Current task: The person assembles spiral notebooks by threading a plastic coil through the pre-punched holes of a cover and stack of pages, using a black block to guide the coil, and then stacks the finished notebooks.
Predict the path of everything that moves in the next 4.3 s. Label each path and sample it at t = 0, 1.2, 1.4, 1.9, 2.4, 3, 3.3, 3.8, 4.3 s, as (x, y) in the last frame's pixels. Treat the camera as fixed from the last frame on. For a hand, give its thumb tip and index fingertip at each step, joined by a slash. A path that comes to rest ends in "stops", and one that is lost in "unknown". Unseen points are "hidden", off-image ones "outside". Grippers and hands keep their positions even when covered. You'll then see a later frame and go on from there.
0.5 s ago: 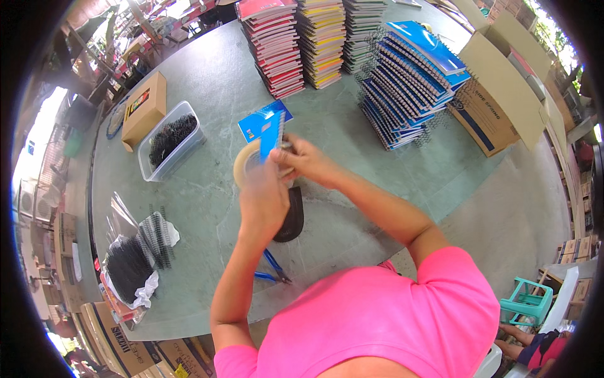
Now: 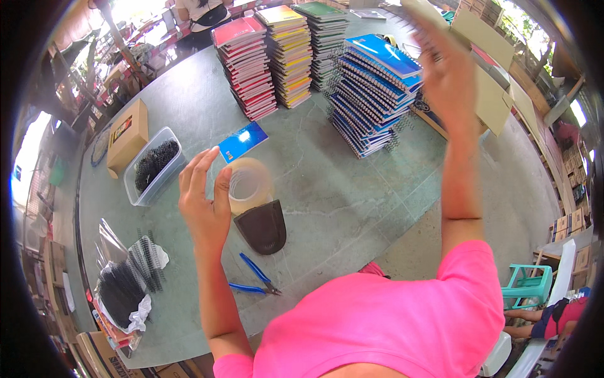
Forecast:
blue spiral notebook: (427, 15) (381, 53) stops
blue notebook with punched pages: (243, 142) (243, 142) (240, 142) (243, 143) (246, 140) (247, 139) (250, 138) (237, 157) (233, 169)
left hand: (228, 171)/(218, 152) (240, 318)/(289, 305) (235, 301)/(292, 299) (303, 303)/(319, 290) (313, 261)/(321, 242) (305, 249)/(307, 233) (284, 238)/(284, 222) (224, 179)/(217, 168) (225, 196)/(212, 188)
right hand: (398, 57)/(387, 30) (223, 156)/(232, 136) (228, 155)/(228, 137) (231, 153)/(231, 135) (233, 153)/(229, 142) (235, 155)/(230, 142) (235, 151)/(231, 139) (248, 147)/(244, 133) (238, 182)/(231, 169)

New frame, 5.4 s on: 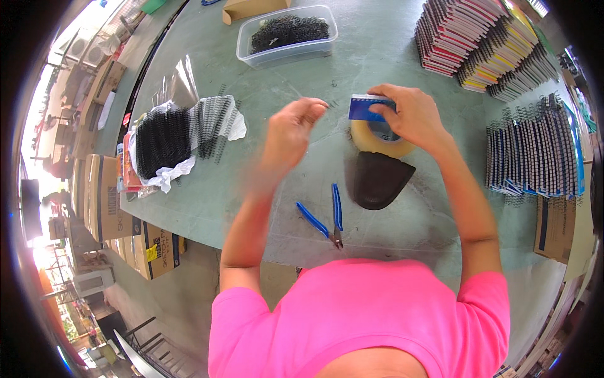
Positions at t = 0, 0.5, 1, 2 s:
black plastic coil: (326, 106) (341, 109) (349, 116) (321, 106)
left hand: (319, 109)/(316, 105) (349, 107)/(342, 113) (347, 111)/(339, 108) (359, 157)/(351, 142)
right hand: (375, 107)/(372, 96) (374, 107)/(365, 99) (368, 115)/(364, 108) (344, 108)/(345, 94)

